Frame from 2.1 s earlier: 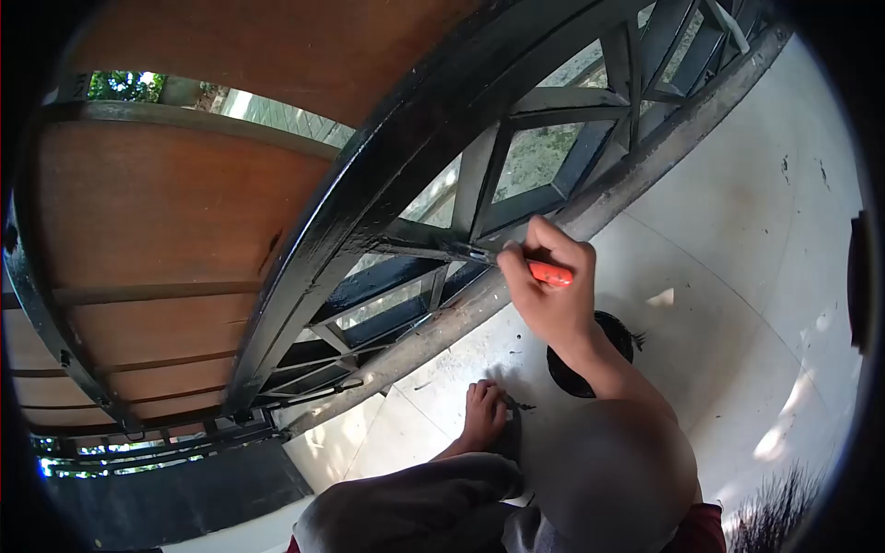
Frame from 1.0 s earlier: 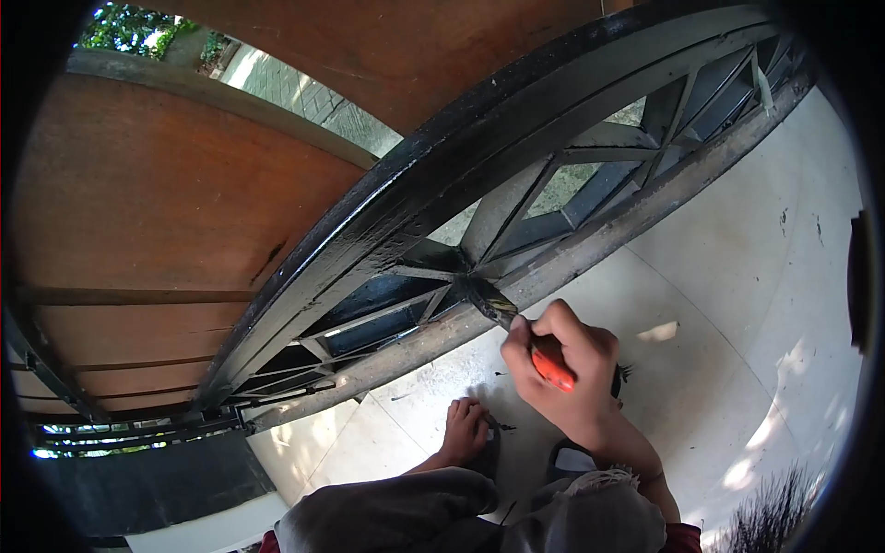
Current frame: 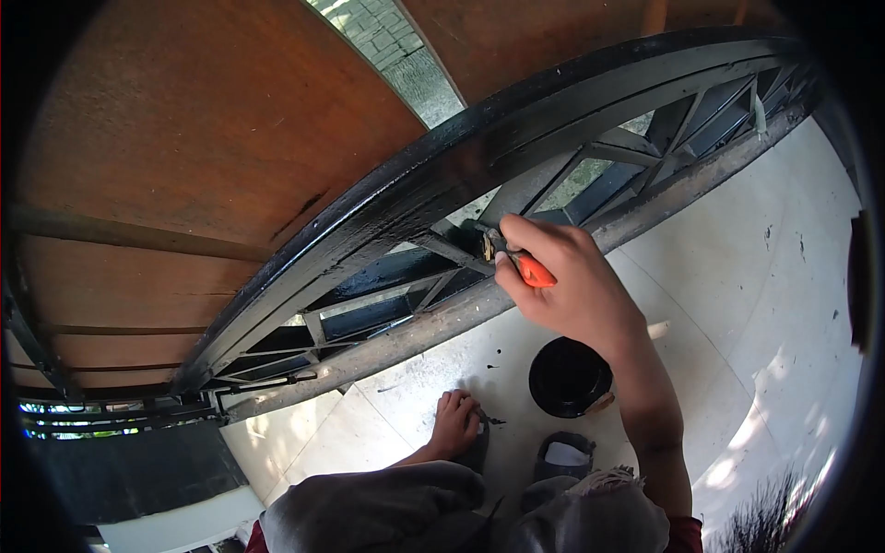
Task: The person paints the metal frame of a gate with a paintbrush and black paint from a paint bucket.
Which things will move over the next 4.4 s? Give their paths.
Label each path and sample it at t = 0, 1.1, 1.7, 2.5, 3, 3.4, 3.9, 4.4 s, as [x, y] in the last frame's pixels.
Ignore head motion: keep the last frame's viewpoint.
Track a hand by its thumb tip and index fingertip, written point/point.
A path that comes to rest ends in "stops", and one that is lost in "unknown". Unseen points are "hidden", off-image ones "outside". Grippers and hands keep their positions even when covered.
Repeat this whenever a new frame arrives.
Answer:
paintbrush with orange handle: [509, 257] [509, 291] [524, 264] [533, 279] [541, 286] [533, 304] [511, 295] [534, 297]
right hand: [507, 257]/[520, 244] [508, 308]/[518, 299] [525, 287]/[549, 284] [558, 286]/[569, 291] [555, 298]/[575, 300] [536, 319]/[553, 315] [528, 323]/[532, 289] [536, 319]/[545, 271]

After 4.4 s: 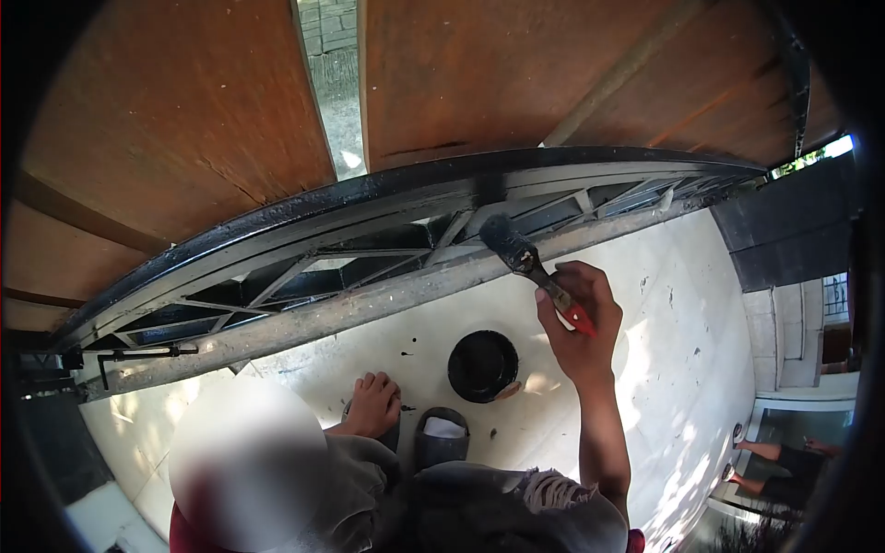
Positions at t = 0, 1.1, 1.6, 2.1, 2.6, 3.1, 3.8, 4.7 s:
paintbrush with orange handle: [542, 278] [528, 229] [524, 229] [509, 244] [540, 252] [510, 273] [563, 258] [515, 259]
right hand: [539, 294]/[556, 261] [528, 233]/[536, 225] [510, 234]/[518, 227] [498, 246]/[511, 231] [535, 265]/[555, 254] [515, 287]/[526, 282] [565, 267]/[566, 278] [518, 262]/[524, 271]

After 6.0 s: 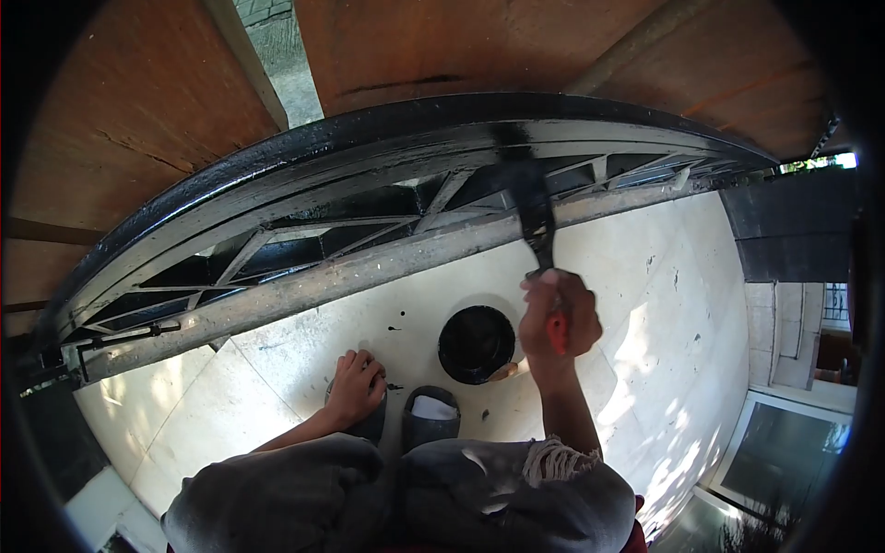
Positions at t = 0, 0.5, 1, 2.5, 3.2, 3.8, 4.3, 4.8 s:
paintbrush with orange handle: [543, 254] [564, 241] [562, 212] [575, 221] [576, 223] [564, 218] [543, 233] [496, 259]
right hand: [542, 272]/[551, 278] [556, 267]/[559, 250] [553, 226]/[553, 236] [560, 238]/[574, 247] [564, 240]/[576, 253] [547, 224]/[558, 246] [534, 241]/[542, 254] [499, 271]/[513, 285]

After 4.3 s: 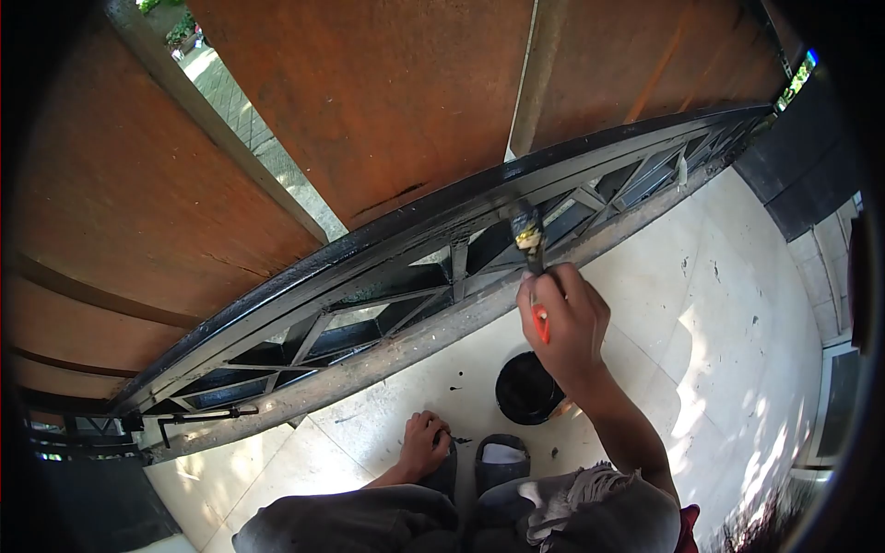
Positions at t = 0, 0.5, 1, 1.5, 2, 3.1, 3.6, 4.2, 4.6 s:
paintbrush with orange handle: [535, 271] [507, 303] [502, 312] [495, 295] [516, 293] [548, 246] [533, 245] [574, 303] [604, 319]
right hand: [531, 280]/[538, 288] [513, 312]/[525, 320] [509, 321]/[524, 327] [500, 311]/[515, 317] [526, 307]/[539, 311] [543, 261]/[552, 286] [510, 282]/[524, 296] [561, 317]/[581, 331] [603, 324]/[615, 315]

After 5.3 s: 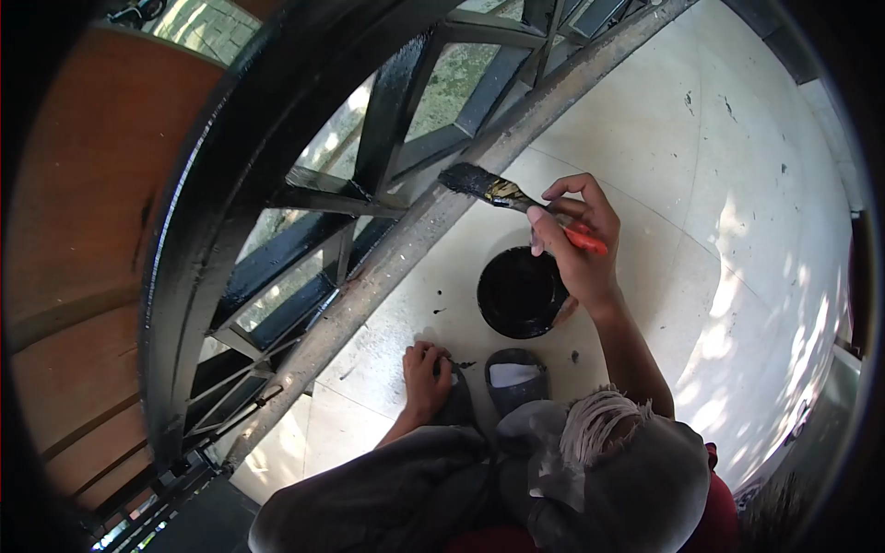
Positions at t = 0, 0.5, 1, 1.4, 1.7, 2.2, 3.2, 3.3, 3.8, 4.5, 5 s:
paintbrush with orange handle: [526, 206] [536, 288] [546, 299] [540, 307] [542, 310] [544, 309] [547, 294] [534, 290] [533, 307] [548, 302] [574, 298]
right hand: [533, 210]/[544, 207] [533, 297]/[536, 280] [547, 305]/[550, 289] [543, 314]/[546, 301] [540, 317]/[542, 302] [544, 311]/[545, 297] [545, 295]/[547, 284] [545, 293]/[547, 282] [539, 315]/[540, 303] [557, 305]/[559, 296] [575, 295]/[579, 287]

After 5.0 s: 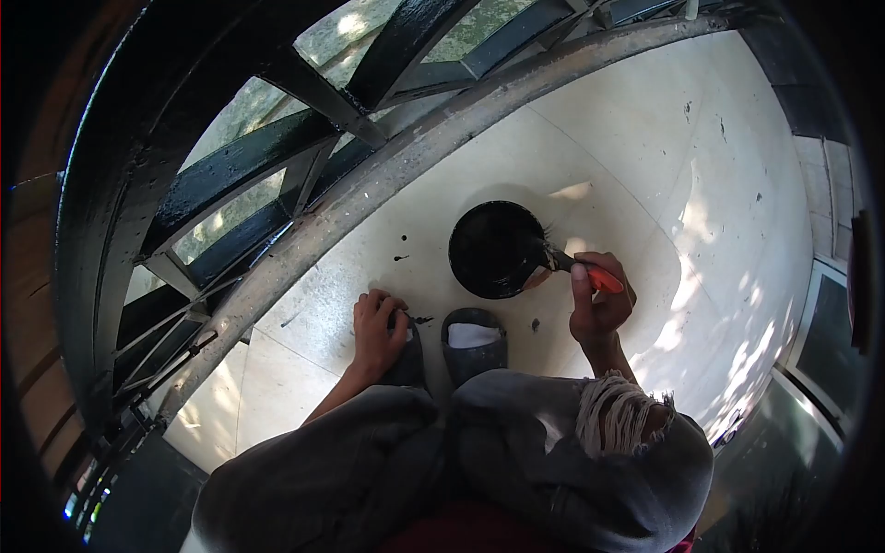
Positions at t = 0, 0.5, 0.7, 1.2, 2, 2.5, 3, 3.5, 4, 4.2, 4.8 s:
paintbrush with orange handle: [567, 263] [571, 240] [563, 227] [560, 228] [520, 67] [489, 49] [493, 45] [510, 55] [504, 44] [496, 43] [504, 37]
right hand: [568, 260]/[574, 253] [596, 229]/[586, 227] [599, 208]/[583, 214] [589, 209]/[575, 218] [571, 55]/[547, 62] [526, 26]/[512, 34] [530, 25]/[523, 41] [512, 47]/[524, 54] [503, 39]/[506, 26] [483, 41]/[500, 39] [492, 31]/[508, 34]

